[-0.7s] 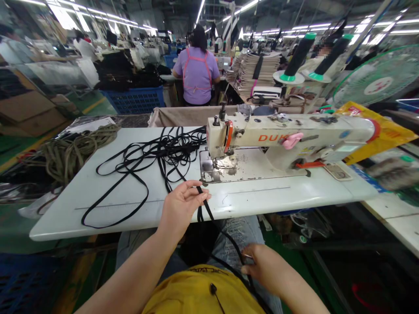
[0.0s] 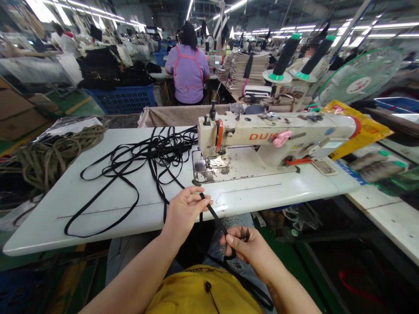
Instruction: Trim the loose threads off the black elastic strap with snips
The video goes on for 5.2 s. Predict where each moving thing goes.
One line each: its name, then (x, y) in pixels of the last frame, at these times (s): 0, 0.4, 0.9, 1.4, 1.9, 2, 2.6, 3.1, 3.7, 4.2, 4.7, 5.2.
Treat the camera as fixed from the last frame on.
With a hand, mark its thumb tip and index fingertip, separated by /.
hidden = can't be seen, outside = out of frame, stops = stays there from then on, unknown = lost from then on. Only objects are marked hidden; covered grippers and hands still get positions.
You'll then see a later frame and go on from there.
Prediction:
black elastic strap: (215, 215) (215, 214) (214, 212) (215, 213) (212, 210) (212, 211) (209, 208) (213, 208) (222, 192) (218, 189) (212, 188) (202, 173)
pink thread snips: (244, 235) (250, 235) (251, 232) (252, 233) (249, 233) (249, 235) (256, 238) (248, 222) (249, 203) (244, 200) hidden hidden
left hand: (213, 196)/(204, 191) (209, 193)/(201, 188) (204, 189)/(194, 185) (202, 188)/(191, 185) (200, 187)/(190, 184) (197, 185)/(187, 183) (180, 182)/(178, 181) (204, 195)/(214, 202) (220, 187)/(219, 191) (217, 181)/(215, 184) (211, 182)/(210, 182) (201, 168)/(202, 169)
right hand: (224, 233)/(223, 242) (230, 233)/(227, 240) (231, 231)/(229, 235) (231, 231)/(231, 238) (230, 232)/(233, 239) (231, 232)/(234, 240) (237, 235)/(235, 238) (227, 220)/(224, 219) (231, 200)/(227, 203) (226, 201)/(224, 199) (221, 198)/(213, 198) (215, 183)/(204, 183)

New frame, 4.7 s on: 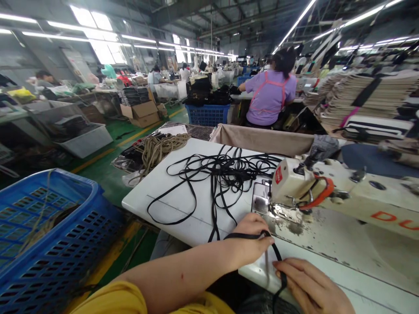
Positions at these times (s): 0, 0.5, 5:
black elastic strap: (274, 249) (263, 219) (268, 229)
left hand: (274, 239)/(272, 237) (263, 211)/(263, 212) unknown
right hand: (287, 276)/(274, 266) (280, 245)/(264, 235) (276, 234)/(268, 220)

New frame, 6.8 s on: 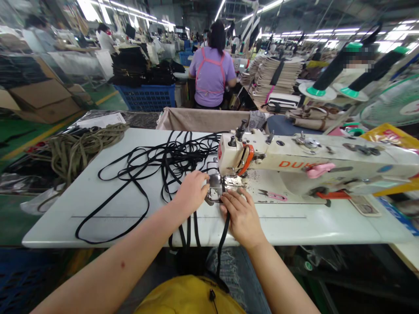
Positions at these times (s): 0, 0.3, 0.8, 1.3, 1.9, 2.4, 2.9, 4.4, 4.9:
black elastic strap: (227, 222) (227, 221) (228, 219) (227, 216) (226, 217) (225, 217) (226, 214) (209, 184) (195, 206)
left hand: (209, 184)/(211, 180) (214, 172)/(214, 167) unknown
right hand: (222, 205)/(218, 198) (223, 206)/(218, 199) (223, 205)/(218, 196) (224, 203)/(219, 194) (224, 204)/(218, 194) (224, 204)/(217, 194) (223, 204)/(218, 196) (237, 200)/(233, 191) (271, 199)/(271, 192)

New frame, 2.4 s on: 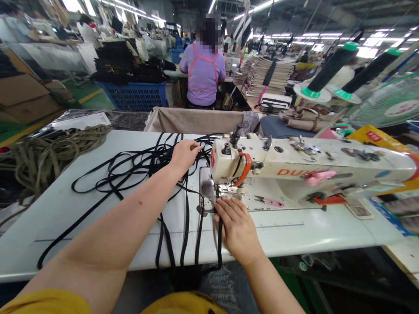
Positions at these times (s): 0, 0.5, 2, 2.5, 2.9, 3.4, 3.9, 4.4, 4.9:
black elastic strap: (220, 229) (220, 226) (201, 194) (186, 222) (196, 231) (205, 243) (194, 242) (196, 240) (200, 238)
pink thread snips: (270, 201) (270, 201) (270, 201) (266, 204) (264, 219) (215, 275) (207, 271) (202, 265) (204, 266)
left hand: (200, 147)/(199, 149) (190, 141)/(190, 144) (174, 184)/(177, 184) (175, 233)/(184, 244) (190, 263)/(185, 260) (205, 284)/(205, 243) (187, 257)/(183, 270) (190, 268)/(187, 279) (190, 271)/(188, 281)
right hand: (218, 215)/(211, 204) (217, 215)/(211, 206) (232, 210)/(227, 200) (267, 207)/(267, 198) (267, 223)/(262, 221) (198, 280)/(203, 278) (208, 275)/(211, 280) (206, 269)/(209, 271) (209, 269)/(213, 272)

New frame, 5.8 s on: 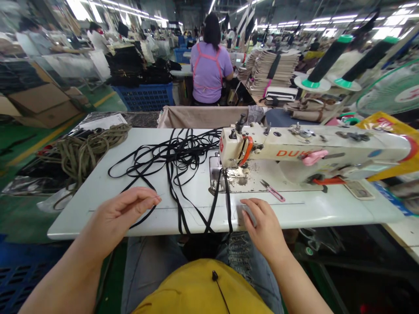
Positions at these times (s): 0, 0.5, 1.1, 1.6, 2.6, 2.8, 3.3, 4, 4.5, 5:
black elastic strap: (213, 206) (198, 212) (203, 218) (204, 220) (203, 221) (204, 222) (203, 223) (217, 206) (218, 200) (232, 203)
pink thread snips: (273, 191) (270, 191) (234, 206) (217, 216) (219, 209) (215, 216) (207, 213) (258, 192) (262, 186) (262, 186)
left hand: (152, 201)/(155, 201) (190, 211)/(194, 203) (193, 208)/(198, 209) (195, 211)/(198, 213) (200, 206)/(199, 211) (200, 205)/(199, 209) (199, 205)/(198, 210) (173, 195)/(180, 185) (223, 211)/(224, 200) (238, 210)/(237, 212)
right hand: (245, 210)/(240, 200) (269, 193)/(271, 185) (228, 210)/(228, 207) (209, 219)/(214, 228) (214, 211)/(218, 214) (212, 217)/(217, 225) (208, 217)/(212, 223) (254, 194)/(256, 191) (253, 222)/(234, 203) (253, 218)/(242, 209)

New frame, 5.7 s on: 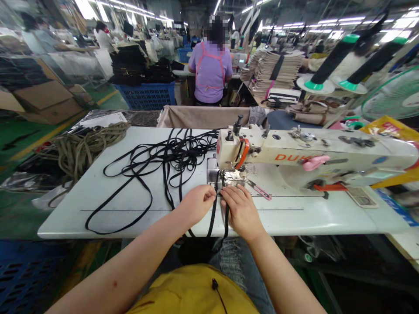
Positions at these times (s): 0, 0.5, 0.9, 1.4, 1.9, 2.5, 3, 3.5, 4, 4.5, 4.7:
black elastic strap: (221, 196) (224, 203) (225, 204) (225, 205) (225, 203) (224, 202) (224, 204) (225, 206) (224, 204) (224, 203) (229, 204)
left hand: (214, 197)/(217, 198) (217, 179)/(215, 177) (212, 171)/(211, 173) (210, 165)/(208, 168) (199, 166)/(196, 169) (186, 175)/(182, 179) (204, 197)/(204, 192) (231, 220)/(222, 203) (231, 220)/(228, 208) (233, 215)/(230, 217) (239, 218)/(235, 228)
right hand: (223, 201)/(217, 193) (224, 203)/(217, 196) (223, 201)/(218, 193) (223, 200)/(218, 191) (222, 201)/(219, 192) (223, 201)/(218, 192) (224, 200)/(218, 192) (232, 200)/(231, 189) (228, 208)/(230, 216) (273, 209)/(271, 201) (239, 206)/(234, 191)

